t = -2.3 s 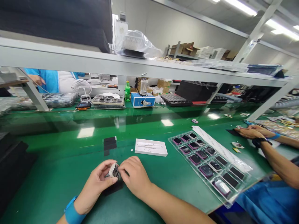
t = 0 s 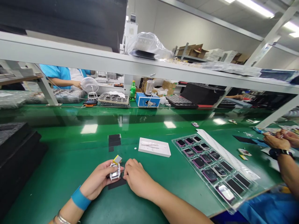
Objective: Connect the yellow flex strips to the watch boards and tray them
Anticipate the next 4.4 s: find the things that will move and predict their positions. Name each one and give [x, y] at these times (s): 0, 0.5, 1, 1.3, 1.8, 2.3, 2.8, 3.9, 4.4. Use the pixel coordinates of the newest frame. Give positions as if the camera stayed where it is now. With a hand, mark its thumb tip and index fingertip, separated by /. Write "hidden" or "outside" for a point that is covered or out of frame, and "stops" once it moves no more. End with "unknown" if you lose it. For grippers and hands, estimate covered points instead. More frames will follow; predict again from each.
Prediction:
white smartwatch case with yellow strip: [115, 172] [116, 172] [117, 174] [117, 174] [117, 174] [116, 173] [119, 172] [119, 169] [117, 162]
left hand: [120, 166]/[122, 164] [122, 167]/[124, 163] [124, 169]/[126, 167] [124, 169]/[126, 167] [124, 170]/[125, 168] [123, 168]/[124, 164] [123, 173]/[126, 163] [122, 167]/[125, 158] [118, 161]/[119, 150]
right hand: [126, 176]/[126, 178] [124, 172]/[125, 173] [122, 175]/[123, 171] [122, 175]/[123, 171] [123, 174]/[122, 173] [122, 174]/[121, 164] [124, 163]/[123, 163] [121, 174]/[119, 157] [123, 165]/[123, 152]

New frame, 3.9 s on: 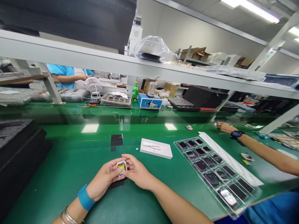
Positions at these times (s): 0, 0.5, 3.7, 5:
white smartwatch case with yellow strip: [121, 169] [120, 162] hidden hidden
purple smartwatch case with yellow strip: [189, 128] [189, 128] [128, 153] [105, 169]
left hand: [125, 167]/[127, 158] [121, 161]/[122, 149] [67, 197]/[71, 176] [117, 177]/[118, 157]
right hand: [123, 173]/[121, 157] [125, 165]/[125, 152] [136, 149]/[137, 138] [119, 169]/[122, 166]

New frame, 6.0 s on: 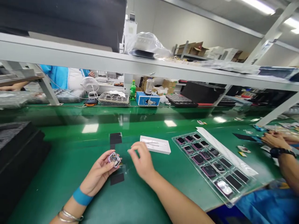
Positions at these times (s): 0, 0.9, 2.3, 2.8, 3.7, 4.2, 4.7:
purple smartwatch case with yellow strip: [114, 160] [117, 165] [121, 172] [117, 169] [114, 168] stops
left hand: [115, 161]/[114, 150] [119, 168]/[119, 156] [122, 172]/[125, 162] [122, 166]/[123, 162] [117, 164]/[119, 160] stops
right hand: [132, 150]/[131, 152] [124, 163]/[122, 166] [122, 164]/[117, 163] [122, 160]/[121, 152] [123, 173]/[123, 176] [125, 170]/[125, 172] [124, 172]/[124, 177]

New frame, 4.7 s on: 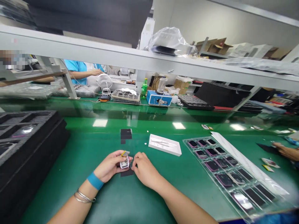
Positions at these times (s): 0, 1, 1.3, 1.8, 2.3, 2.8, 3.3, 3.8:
purple smartwatch case with yellow strip: [124, 162] [125, 163] [125, 164] [125, 163] [128, 162] [127, 164] [127, 157] [127, 157]
left hand: [128, 158]/[129, 154] [132, 158]/[131, 156] [132, 159]/[132, 156] [131, 158]/[131, 155] [133, 166]/[135, 156] [131, 160]/[133, 156] [130, 158]/[131, 150] [133, 157]/[129, 143]
right hand: [134, 166]/[133, 170] [130, 164]/[132, 162] [129, 166]/[131, 163] [130, 164]/[129, 160] [132, 155]/[132, 156] [130, 158]/[127, 160] [130, 161]/[129, 154] [129, 161]/[131, 147]

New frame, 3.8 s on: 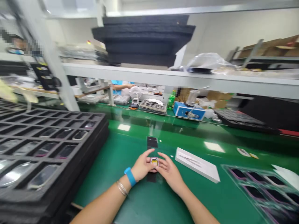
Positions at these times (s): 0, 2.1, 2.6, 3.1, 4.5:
white smartwatch case with yellow strip: [243, 152] [230, 139] [225, 150] [215, 175] [170, 148]
right hand: [156, 167]/[158, 155] [216, 140]/[220, 140] unknown

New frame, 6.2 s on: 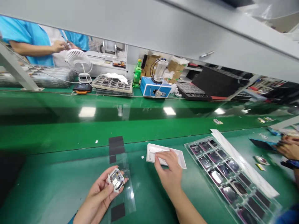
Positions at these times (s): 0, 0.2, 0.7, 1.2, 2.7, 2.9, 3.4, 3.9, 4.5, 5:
white smartwatch case with yellow strip: [116, 180] [123, 183] [125, 185] [129, 194] [122, 197] [127, 207] [113, 190] [109, 210] [110, 213] [114, 208]
left hand: [113, 180]/[116, 166] [121, 185]/[123, 169] [126, 192]/[126, 172] [129, 193]/[131, 176] [123, 195]/[128, 179] [128, 203]/[132, 187] [120, 188]/[121, 179] [117, 207]/[120, 196] [117, 208]/[121, 197] [122, 203]/[123, 193]
right hand: [157, 157]/[155, 157] [142, 172]/[140, 175] [132, 181]/[131, 187] [132, 187]/[130, 188] [134, 189]/[131, 186] [132, 194]/[126, 195] [130, 184]/[127, 181] [122, 209]/[121, 209] [123, 204]/[121, 207] [130, 203]/[134, 204]

